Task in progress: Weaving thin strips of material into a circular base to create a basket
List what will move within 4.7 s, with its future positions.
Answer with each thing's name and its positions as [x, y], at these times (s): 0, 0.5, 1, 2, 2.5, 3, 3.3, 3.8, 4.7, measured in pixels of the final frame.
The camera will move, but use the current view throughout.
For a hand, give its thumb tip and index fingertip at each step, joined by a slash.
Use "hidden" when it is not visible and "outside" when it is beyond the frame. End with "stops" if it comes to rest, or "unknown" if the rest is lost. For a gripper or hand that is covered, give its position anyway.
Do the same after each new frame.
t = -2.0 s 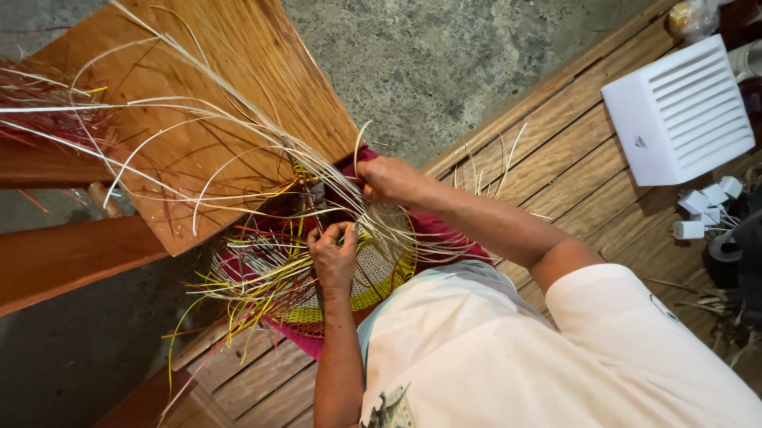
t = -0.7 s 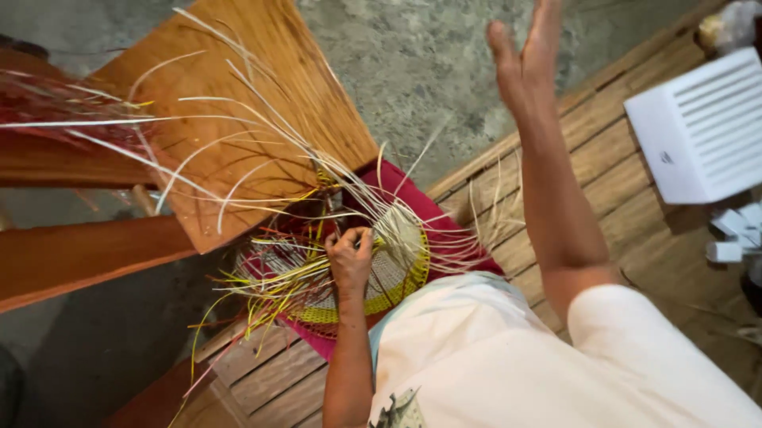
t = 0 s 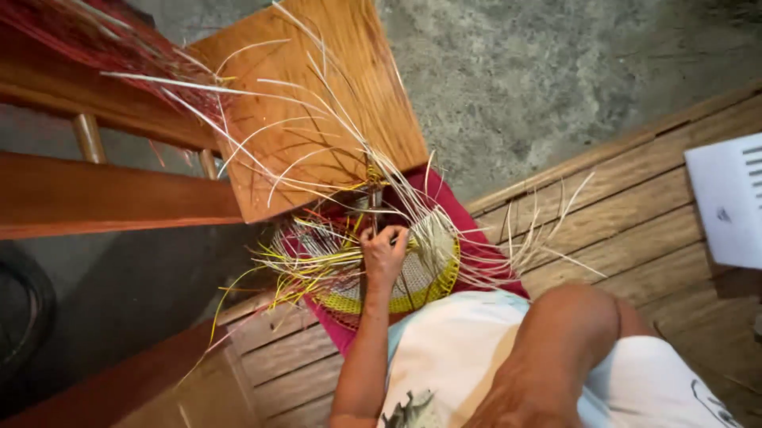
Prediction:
left hand: [408, 232]/[406, 232] [413, 234]/[411, 233] [409, 238]/[408, 238] [411, 241]/[410, 242] [449, 214]/[445, 213] [443, 211]/[439, 210] [441, 212]/[436, 210] [439, 210]/[435, 210] [431, 205]/[427, 209]
right hand: [457, 107]/[468, 81] [415, 133]/[410, 122] [444, 205]/[450, 217] [440, 211]/[439, 208] [442, 209]/[438, 206] [442, 204]/[440, 205] [445, 195]/[443, 193] [400, 245]/[404, 244] [440, 206]/[446, 216]

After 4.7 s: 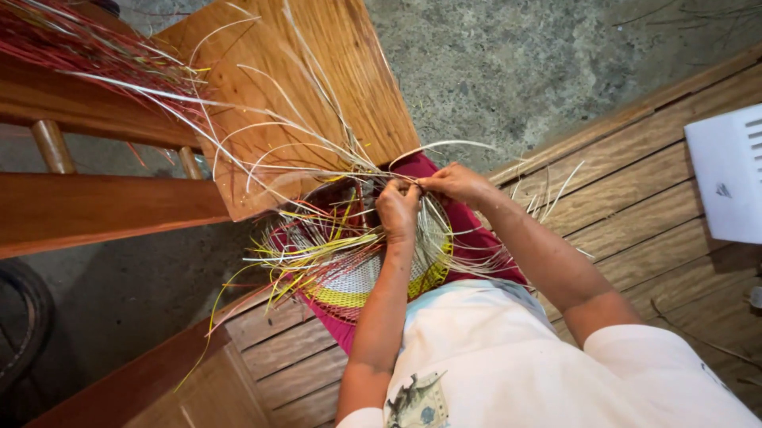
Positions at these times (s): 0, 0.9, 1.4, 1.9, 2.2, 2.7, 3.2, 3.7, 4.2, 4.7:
left hand: [415, 182]/[411, 187] [425, 190]/[413, 189] [431, 194]/[422, 193] [432, 195]/[424, 190] [431, 194]/[425, 189] [432, 194]/[426, 189] [433, 194]/[425, 189] [432, 195]/[425, 189] [434, 193]/[418, 191] [418, 195]/[418, 193]
right hand: [423, 183]/[429, 193] [468, 147]/[463, 146] [507, 118]/[502, 119] [467, 143]/[466, 160] [433, 181]/[427, 177] [428, 175]/[428, 172] [430, 171]/[432, 171] [433, 169]/[434, 170] [397, 208]/[396, 209] [423, 184]/[422, 188]

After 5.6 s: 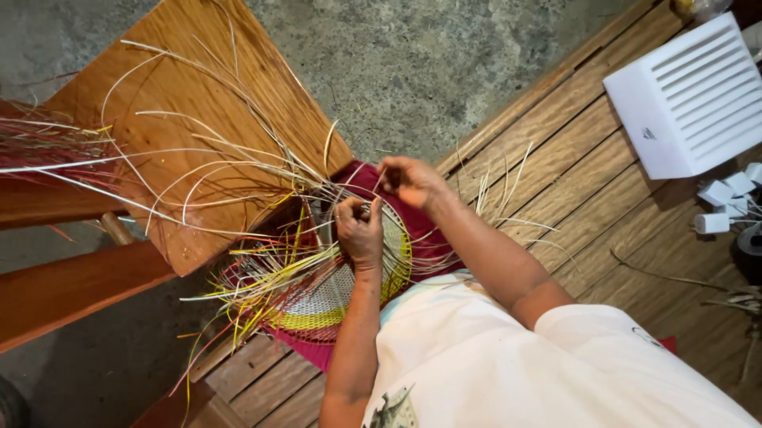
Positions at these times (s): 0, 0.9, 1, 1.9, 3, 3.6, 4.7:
left hand: [378, 199]/[360, 203] [362, 199]/[362, 198] [364, 198]/[358, 197] [382, 202]/[342, 196] [344, 240]/[339, 243] stops
right hand: [388, 159]/[382, 165] [366, 186]/[369, 191] [367, 189]/[372, 194] [406, 134]/[400, 139] [377, 199]/[374, 196] [373, 196]/[372, 196] [361, 246]/[358, 238]

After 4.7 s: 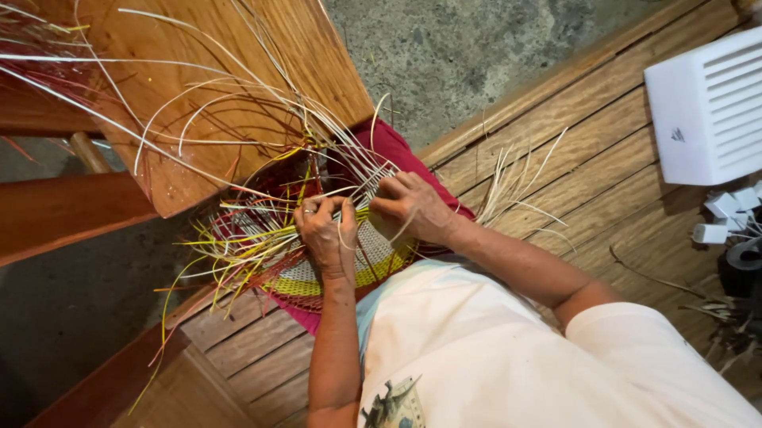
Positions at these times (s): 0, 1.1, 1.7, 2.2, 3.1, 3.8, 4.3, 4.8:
left hand: [347, 203]/[343, 204] [348, 205]/[342, 206] [349, 209]/[344, 212] [348, 210]/[343, 213] [275, 215]/[271, 218] [312, 218]/[310, 217] [312, 219]/[313, 206] [314, 221]/[316, 204]
right hand: [370, 212]/[368, 204] [338, 90]/[346, 100] [391, 164]/[386, 168] [389, 167]/[384, 169] [339, 198]/[349, 195] [338, 207]/[353, 205] [332, 209]/[336, 213] [328, 208]/[332, 210]

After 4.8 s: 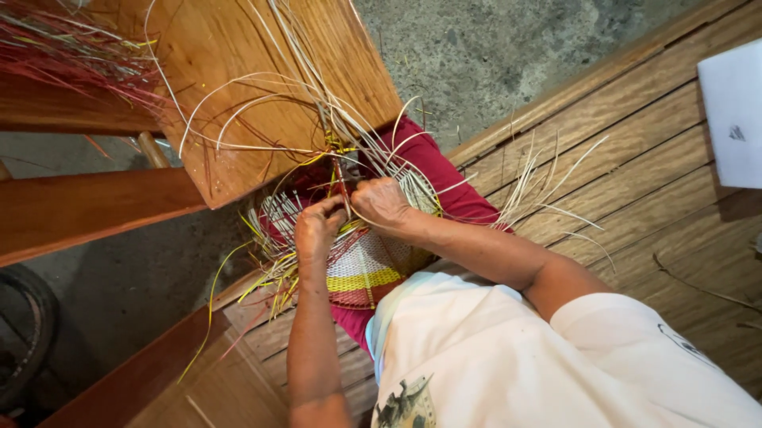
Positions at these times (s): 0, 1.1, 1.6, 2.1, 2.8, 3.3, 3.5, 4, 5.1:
right hand: [359, 202]/[363, 205] [354, 209]/[359, 210] [354, 209]/[361, 211] [356, 208]/[361, 209] [356, 215]/[361, 214] [359, 218]/[362, 218] [359, 220]/[364, 217] [348, 198]/[363, 201] [355, 210]/[355, 202]

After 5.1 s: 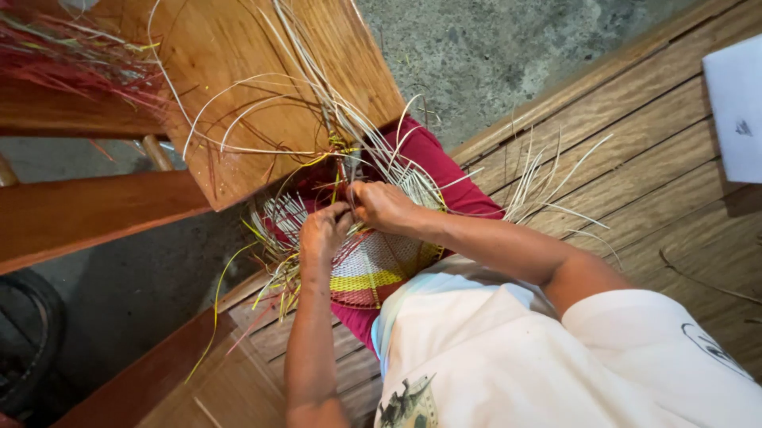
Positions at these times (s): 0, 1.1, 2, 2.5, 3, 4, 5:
left hand: [349, 216]/[352, 208] [342, 219]/[339, 222] [346, 236]/[349, 237] [333, 251]/[341, 250] [371, 274]/[371, 273] [390, 274]/[389, 274] [355, 239]/[346, 227]
right hand: [357, 211]/[358, 203] [407, 164]/[409, 166] [412, 171]/[412, 173] [409, 169]/[409, 170] [407, 168]/[411, 165] [351, 250]/[370, 252] [377, 262]/[390, 264]

